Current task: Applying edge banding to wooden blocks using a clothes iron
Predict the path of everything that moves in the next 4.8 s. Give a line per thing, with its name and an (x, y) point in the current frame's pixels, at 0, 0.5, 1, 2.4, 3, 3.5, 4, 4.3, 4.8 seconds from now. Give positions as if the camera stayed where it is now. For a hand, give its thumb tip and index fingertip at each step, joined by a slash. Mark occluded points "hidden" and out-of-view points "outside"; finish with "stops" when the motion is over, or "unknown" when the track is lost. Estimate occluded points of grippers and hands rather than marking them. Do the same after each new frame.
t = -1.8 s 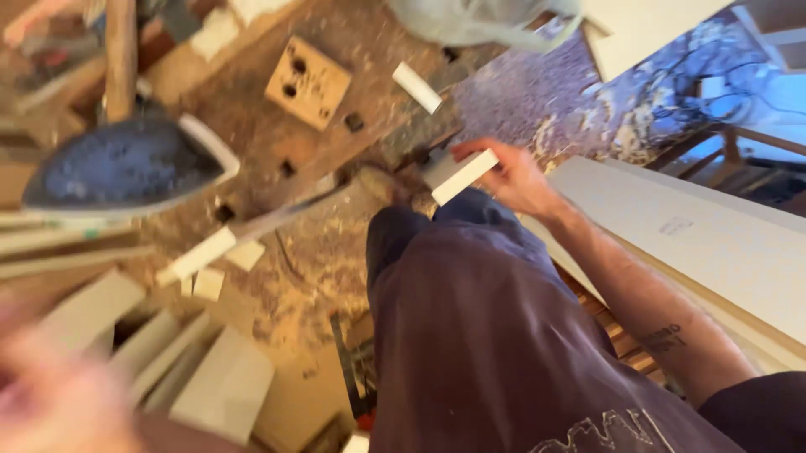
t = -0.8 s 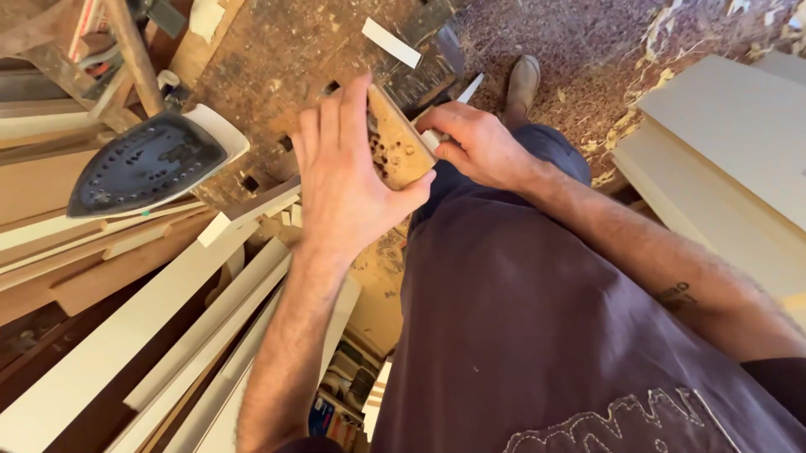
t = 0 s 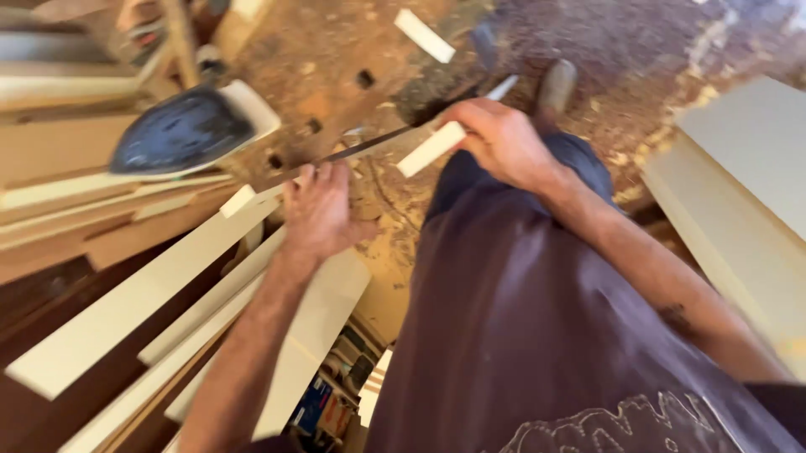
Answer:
wooden block with drilled holes: (435, 137) (442, 136) (350, 65) (360, 45) stops
long narrow white board: (443, 136) (484, 120) (453, 140) (510, 143) (498, 157) (499, 146) (421, 288) (382, 296) (452, 217)
left hand: (387, 223)/(354, 150) (464, 169)/(419, 68) (381, 80)/(317, 35) (511, 129)/(483, 102) (432, 172)/(432, 131) (424, 297)/(429, 284) (311, 380)/(316, 346) (297, 443)/(287, 400) (485, 246)/(468, 220)
right hand: (458, 136)/(457, 122) (463, 130)/(460, 127) (448, 138)/(444, 125) (506, 181)/(498, 172) (492, 197)/(489, 180) (495, 194)/(496, 210) outside (698, 187)/(679, 176) outside/(421, 374)

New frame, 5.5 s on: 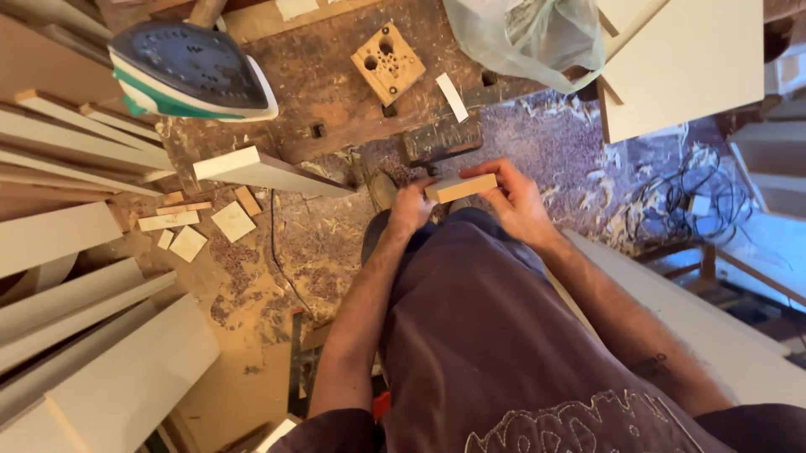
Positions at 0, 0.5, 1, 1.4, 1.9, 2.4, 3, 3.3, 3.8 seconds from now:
long narrow white board: (453, 185) (449, 183) (456, 174) (458, 171) (460, 162) (465, 167) (448, 170) stops
short white edge banding strip: (451, 97) (451, 97) (451, 97) (451, 97) (451, 97) (451, 97) (451, 97) (447, 90) (496, 124)
teal and white clothes iron: (191, 73) (191, 73) (191, 73) (191, 73) (191, 73) (191, 73) (191, 73) (191, 73) (210, 56)
left hand: (435, 197)/(439, 179) (427, 187)/(430, 168) (401, 194)/(460, 161) (431, 172)/(482, 156) (446, 147)/(496, 131) (467, 162)/(472, 150) (238, 148)/(249, 157) (94, 119)/(55, 63) (205, 78)/(171, 36)
right hand: (479, 184)/(473, 169) (464, 168)/(459, 152) (479, 162)/(472, 146) (482, 158)/(474, 142) (477, 158)/(477, 153) (473, 158)/(465, 138) (443, 104)/(463, 89) (445, 106)/(461, 94) (510, 128)/(515, 102)

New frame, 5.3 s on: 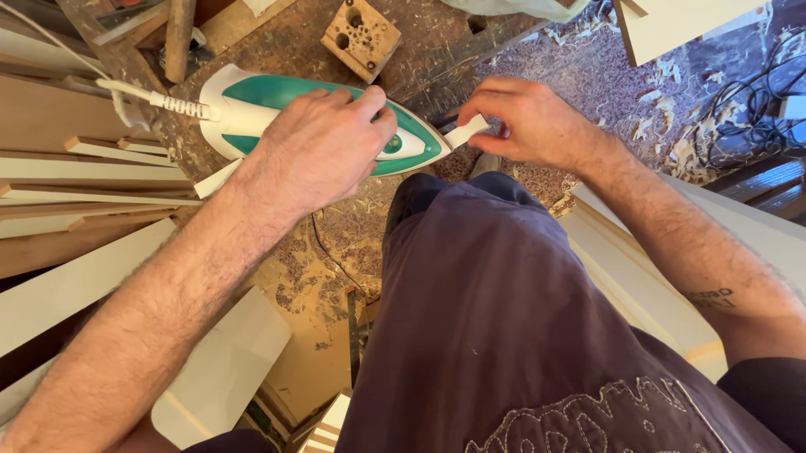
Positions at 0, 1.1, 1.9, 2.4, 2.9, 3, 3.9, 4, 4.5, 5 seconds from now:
teal and white clothes iron: (321, 123) (368, 116) (401, 130) (402, 133) (400, 131) (400, 131) (403, 136) (401, 137) (406, 135) (408, 135)
left hand: (363, 162)/(376, 122) (422, 143)/(431, 93) (458, 138)/(466, 93) (461, 133)/(466, 93) (460, 139)/(466, 93) (461, 141)/(466, 95) (458, 145)/(467, 96) (458, 143)/(465, 96) (466, 125)/(468, 102) (464, 118)/(466, 105)
right hand: (469, 138)/(462, 125) (462, 130)/(462, 122) (471, 127)/(478, 115) (473, 122)/(483, 116) (471, 123)/(482, 116) (472, 123)/(479, 118) (465, 209)/(486, 210) (469, 211)/(483, 215) (479, 202)/(482, 206) (488, 179)/(491, 168)

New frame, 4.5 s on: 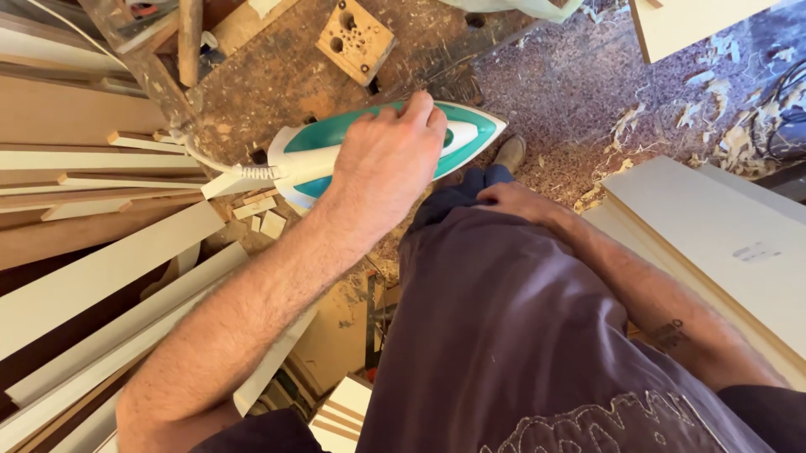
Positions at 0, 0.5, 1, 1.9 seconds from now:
left hand: (425, 148)/(424, 128) (423, 141)/(423, 130) (430, 168)/(424, 117) (433, 174)/(429, 116)
right hand: (466, 209)/(473, 211) (477, 185)/(484, 173) (464, 141)/(455, 115) (463, 139)/(452, 119)

